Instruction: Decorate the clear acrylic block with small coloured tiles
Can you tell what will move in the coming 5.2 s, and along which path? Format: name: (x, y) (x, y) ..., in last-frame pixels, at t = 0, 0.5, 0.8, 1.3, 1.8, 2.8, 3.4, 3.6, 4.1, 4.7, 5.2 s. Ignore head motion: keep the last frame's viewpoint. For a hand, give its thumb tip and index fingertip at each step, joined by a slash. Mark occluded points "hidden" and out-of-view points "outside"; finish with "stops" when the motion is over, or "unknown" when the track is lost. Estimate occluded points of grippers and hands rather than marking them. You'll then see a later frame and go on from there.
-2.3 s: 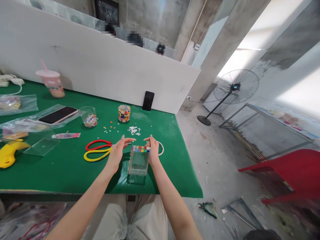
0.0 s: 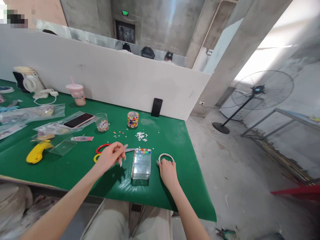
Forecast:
white tape roll: (166, 161) (152, 173) (154, 174) (152, 179) (158, 178) (152, 190) (151, 192) (152, 194) stops
left hand: (127, 146)/(124, 153) (144, 183)/(143, 157) (147, 188)/(146, 161) (145, 179)/(149, 170) (131, 166)/(130, 170) (139, 173)/(139, 179) (143, 192)/(144, 187) (143, 193)/(144, 190) (145, 194)/(147, 194) (144, 196)/(146, 199) (141, 187)/(151, 182)
right hand: (158, 160)/(160, 167) (149, 191)/(145, 190) (151, 195)/(147, 192) (153, 188)/(143, 175) (152, 191)/(154, 176) (150, 199)/(161, 168) (150, 208)/(156, 164) (149, 211)/(153, 165) (151, 213)/(151, 166) (150, 215)/(149, 169) (148, 211)/(149, 167)

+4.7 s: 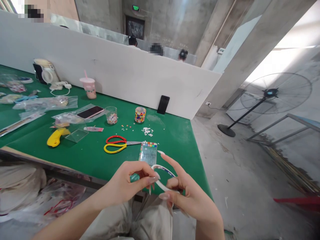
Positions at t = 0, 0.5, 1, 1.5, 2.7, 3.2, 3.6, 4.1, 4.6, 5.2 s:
white tape roll: (164, 179) (163, 179) (160, 171) (171, 161) hidden hidden (163, 146) (163, 146) (163, 146) hidden
left hand: (154, 179)/(156, 181) (152, 172)/(160, 169) (151, 159)/(156, 154) (133, 133)/(136, 130) (156, 149)/(154, 145) (167, 165)/(172, 170) (168, 159)/(164, 168) (163, 155)/(157, 163) (159, 143)/(154, 161) (164, 139)/(166, 152)
right hand: (160, 194)/(158, 158) (158, 192)/(158, 157) (155, 177)/(164, 152) (170, 168)/(180, 153) (165, 164)/(160, 155) (171, 160)/(164, 155) (175, 156)/(168, 149) (168, 148)/(164, 144) (161, 151)/(156, 142) (167, 143)/(161, 140)

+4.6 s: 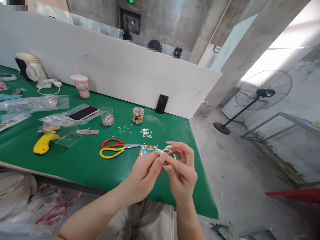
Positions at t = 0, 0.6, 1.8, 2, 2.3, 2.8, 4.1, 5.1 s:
small coloured tile: hidden hidden (186, 171) (185, 172) (183, 173) (181, 175) (183, 173) (178, 178)
left hand: (164, 155)/(159, 175) (170, 151)/(172, 165) (168, 169)/(184, 166) (167, 177)/(183, 169) (166, 176)/(182, 171) (167, 179)/(182, 174) (166, 178)/(180, 171) (163, 181)/(177, 176)
right hand: (166, 163)/(161, 155) (173, 154)/(166, 151) (188, 164)/(178, 173) (188, 166)/(179, 171) (186, 166)/(179, 175) (186, 165)/(175, 178) (184, 166)/(178, 174) (180, 169)/(176, 178)

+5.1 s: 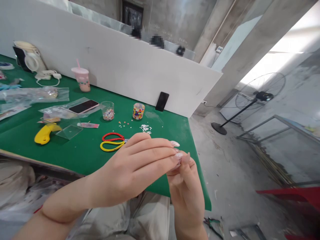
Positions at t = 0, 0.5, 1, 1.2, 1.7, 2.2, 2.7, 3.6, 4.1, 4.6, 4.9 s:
left hand: (166, 165)/(178, 161) (164, 167)/(178, 163) (165, 164)/(177, 160) (163, 164)/(176, 159) (162, 167)/(178, 164) (164, 169)/(179, 162) (164, 164)/(178, 163) (163, 167)/(176, 166) (162, 168)/(177, 166) (163, 170)/(179, 168) (160, 169)/(179, 170)
right hand: (181, 156)/(178, 163) (180, 159)/(179, 164) (182, 158)/(177, 164) (180, 158)/(174, 163) (182, 158)/(174, 165) (183, 159)/(176, 166) (182, 158)/(175, 167) (183, 159)/(175, 166) (183, 162)/(174, 169) (183, 161)/(177, 169) (182, 164)/(176, 171)

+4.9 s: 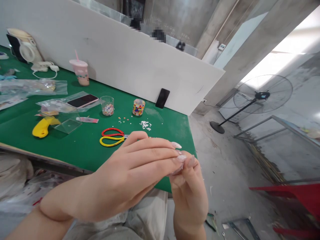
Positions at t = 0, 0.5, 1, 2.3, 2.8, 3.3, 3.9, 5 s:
small coloured tile: hidden hidden hidden hidden (181, 167) (182, 162) (175, 157) (175, 169)
left hand: (164, 163)/(182, 165) (170, 167)/(183, 163) (167, 166)/(181, 163) (168, 171)/(181, 165) (160, 169)/(178, 162) (161, 169)/(163, 178) (166, 156)/(159, 171) (152, 176)/(148, 193)
right hand: (186, 159)/(179, 166) (186, 158)/(180, 164) (184, 157)/(179, 162) (183, 159)/(178, 168) (185, 162)/(174, 172) (187, 160)/(172, 159) (178, 159)/(166, 157) (178, 173)/(164, 171)

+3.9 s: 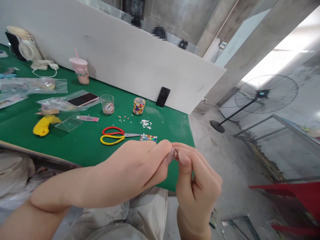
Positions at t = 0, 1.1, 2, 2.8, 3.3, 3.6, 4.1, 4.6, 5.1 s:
small coloured tile: (175, 154) (175, 166) (173, 168) (173, 166) (174, 166) (174, 166) (175, 166) (174, 163) (174, 160)
left hand: (167, 153)/(159, 168) (153, 173)/(149, 189) (157, 172)/(146, 183) (160, 176)/(151, 184) (158, 178)/(151, 184) (160, 177)/(154, 182) (160, 172)/(157, 182) (159, 168)/(159, 175) (162, 163)/(164, 173)
right hand: (178, 156)/(167, 155) (178, 170)/(165, 168) (174, 167)/(165, 174) (177, 167)/(168, 177) (172, 166)/(165, 173) (173, 163)/(166, 172) (177, 164)/(170, 176) (172, 160)/(170, 172) (180, 157)/(171, 169)

